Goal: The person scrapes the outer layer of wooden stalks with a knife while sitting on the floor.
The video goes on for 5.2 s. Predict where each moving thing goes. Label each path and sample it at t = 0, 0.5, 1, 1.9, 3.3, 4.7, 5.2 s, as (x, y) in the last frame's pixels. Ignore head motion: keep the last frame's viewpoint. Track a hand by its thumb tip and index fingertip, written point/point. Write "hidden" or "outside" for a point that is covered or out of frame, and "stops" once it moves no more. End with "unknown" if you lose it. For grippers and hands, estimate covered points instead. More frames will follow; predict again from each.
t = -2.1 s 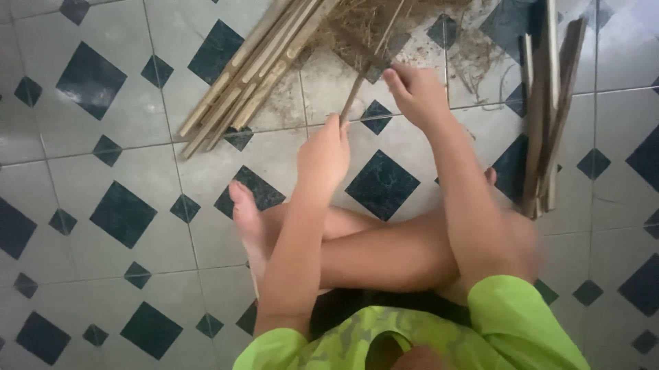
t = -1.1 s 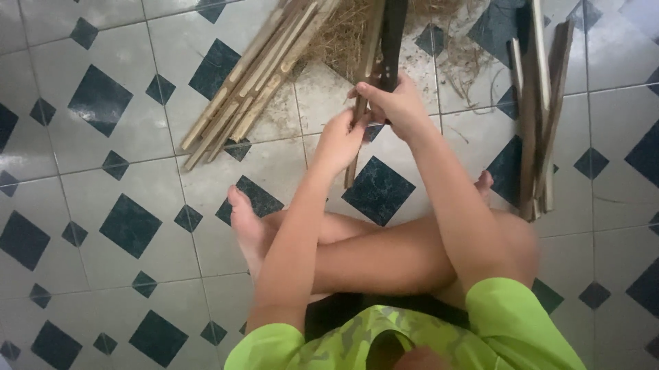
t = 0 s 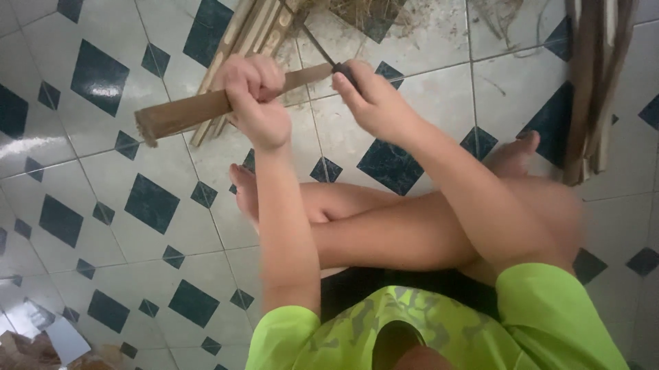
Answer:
dark-bladed knife: (321, 49) (324, 63) (314, 52) (310, 71) (294, 59) (325, 62) (353, 16)
split brown wooden stalk: (229, 100) (228, 97) (228, 99) (228, 90) (249, 100) (225, 93) (214, 74)
left hand: (237, 69)/(255, 95) (224, 65)/(247, 88) (251, 77)/(254, 105) (220, 52)/(250, 87) (275, 71)/(274, 112) (247, 67)/(256, 106) (233, 41)/(261, 66)
right hand: (340, 80)/(339, 86) (342, 81)/(348, 99) (342, 73)/(352, 106) (323, 83)/(325, 91) (327, 79)/(335, 121) (354, 66)/(362, 85) (349, 60)/(357, 60)

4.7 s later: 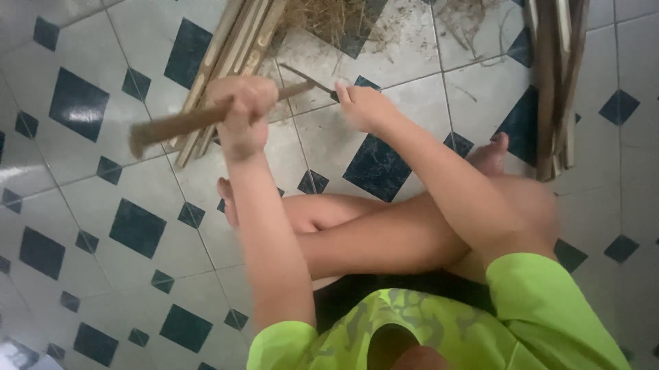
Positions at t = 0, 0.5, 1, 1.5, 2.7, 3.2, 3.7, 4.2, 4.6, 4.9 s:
dark-bladed knife: (312, 81) (337, 38) (329, 42) (641, 10) (429, 10) (387, 30) (379, 43) (380, 48) (380, 52) (376, 54)
split brown wooden stalk: (221, 111) (209, 94) (224, 86) (597, 44) (603, 46) stops
split brown wooden stalk: hidden hidden hidden hidden hidden hidden hidden (252, 33) (236, 68) (246, 70)
left hand: (242, 87)/(250, 122) (227, 64)/(254, 86) (215, 62)/(242, 79) (232, 54)/(260, 25) (254, 95)/(240, 82) (243, 102)/(226, 85) (242, 105)/(219, 89) (252, 62)/(249, 71) (259, 59)/(224, 30) (242, 55)/(232, 26)
right hand: (340, 83)/(348, 101) (335, 78)/(342, 78) (345, 91)/(351, 78) (601, 41)/(608, 51) (423, 26)/(434, 31) (424, 64)/(434, 57) (417, 72)/(421, 54) (418, 75)/(428, 71) (414, 77)/(425, 67) (412, 78)/(421, 71)

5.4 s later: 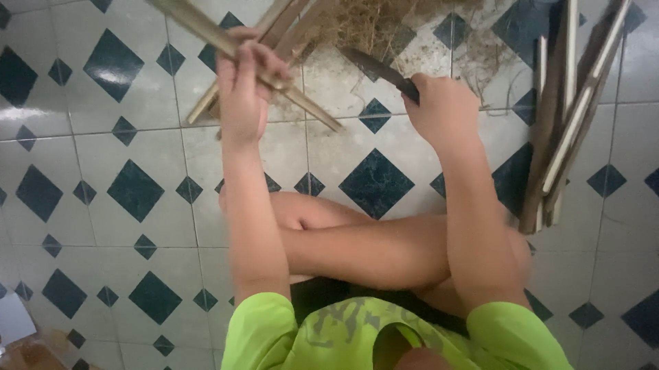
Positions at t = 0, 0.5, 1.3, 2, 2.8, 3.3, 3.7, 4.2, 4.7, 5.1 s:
dark-bladed knife: (381, 70) (376, 74) (323, 113) (309, 86) (313, 87) (300, 90) (290, 91) (303, 96) (314, 106) (308, 96)
split brown wooden stalk: (245, 57) (251, 70) (210, 72) (228, 71) (221, 65) (214, 69) (217, 74) (218, 80) (211, 80) (220, 63)
left hand: (242, 50)/(256, 35) (284, 68)/(305, 75) (179, 79)/(221, 69) (191, 58)/(219, 43) (198, 75)/(232, 64) (209, 76)/(206, 44) (206, 74)/(228, 58) (209, 80)/(229, 66) (191, 81)/(213, 61) (202, 66)/(216, 50)
right hand: (411, 96)/(420, 92) (403, 101)/(413, 97) (319, 129)/(325, 118) (332, 114)/(332, 140) (335, 116)/(336, 141) (330, 112)/(324, 145) (323, 123)/(328, 141) (328, 124)/(335, 142) (337, 125)/(347, 144) (328, 122)/(336, 141)

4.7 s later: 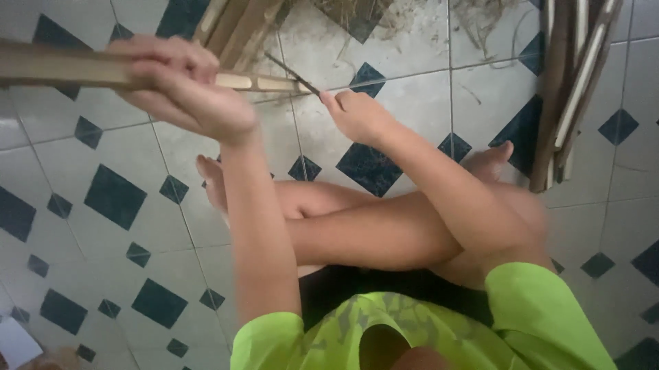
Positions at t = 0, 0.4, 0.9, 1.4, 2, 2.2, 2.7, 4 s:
dark-bladed knife: (297, 76) (287, 66) (282, 48) (276, 58) (278, 40) (291, 46) (306, 59) (293, 66)
split brown wooden stalk: (160, 72) (165, 49) (185, 32) (175, 39) (211, 16) (216, 15) (209, 22) (190, 69)
left hand: (133, 79)/(155, 47) (141, 56)/(156, 31) (189, 36)/(197, 12) (170, 46)/(174, 19) (218, 30)/outside (222, 30)/outside (221, 34)/(231, 13) (179, 105)/(235, 82)
right hand: (326, 96)/(339, 116) (315, 96)/(326, 115) (313, 87)/(322, 114) (312, 99)/(320, 118) (315, 78)/(325, 111) (322, 80)/(336, 106) (330, 85)/(341, 107) (320, 88)/(337, 114)

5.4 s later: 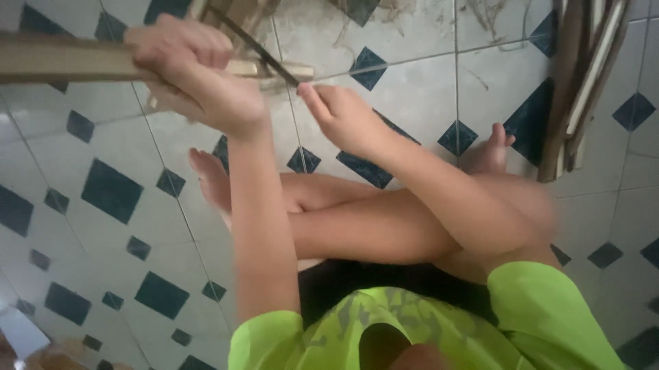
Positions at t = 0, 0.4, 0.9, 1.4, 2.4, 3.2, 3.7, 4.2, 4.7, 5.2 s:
dark-bladed knife: (263, 53) (286, 55) (273, 58) (281, 35) (282, 54) (276, 46) (270, 44) (281, 47) (284, 53) (290, 63)
split brown wooden stalk: (165, 64) (166, 62) (172, 50) (191, 58) (192, 64) (180, 35) (177, 42) (194, 49) (186, 58) (196, 41)
left hand: (144, 66)/(190, 56) (143, 61)/(188, 55) (200, 75)/(218, 36) (210, 76)/(222, 53) (206, 61)/(224, 42) (165, 66)/(224, 42) (160, 73)/(218, 47) (172, 78)/(224, 51) (154, 73)/(229, 63) (165, 40)/(229, 44)
right hand: (304, 90)/(324, 120) (318, 85)/(336, 112) (306, 82)/(315, 111) (320, 72)/(325, 110) (319, 84)/(340, 112) (313, 78)/(328, 106) (310, 83)/(321, 114) (318, 83)/(335, 113) (322, 81)/(348, 116) (327, 76)/(352, 114)

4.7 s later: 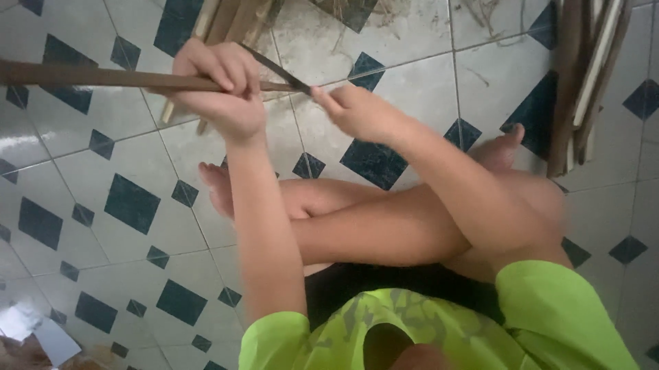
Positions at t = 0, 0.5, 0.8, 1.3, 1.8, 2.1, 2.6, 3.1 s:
dark-bladed knife: (278, 70) (285, 79) (294, 84) (314, 62) (308, 49) (312, 56) (307, 53) (296, 66)
split brown wooden stalk: (180, 82) (189, 67) (197, 78) (223, 77) (227, 74) (228, 80) (218, 72) (214, 82)
left hand: (151, 98)/(221, 84) (159, 69)/(221, 66) (167, 75)/(224, 85) (230, 97)/(279, 52) (244, 52)/(282, 80) (237, 54)/(272, 85) (221, 44)/(256, 74) (210, 53)/(244, 83)
right hand: (315, 93)/(344, 125) (321, 88)/(348, 123) (324, 89)/(353, 112) (341, 67)/(362, 98) (349, 57)/(368, 94) (349, 61)/(366, 90) (353, 65)/(372, 102) (338, 77)/(348, 109)

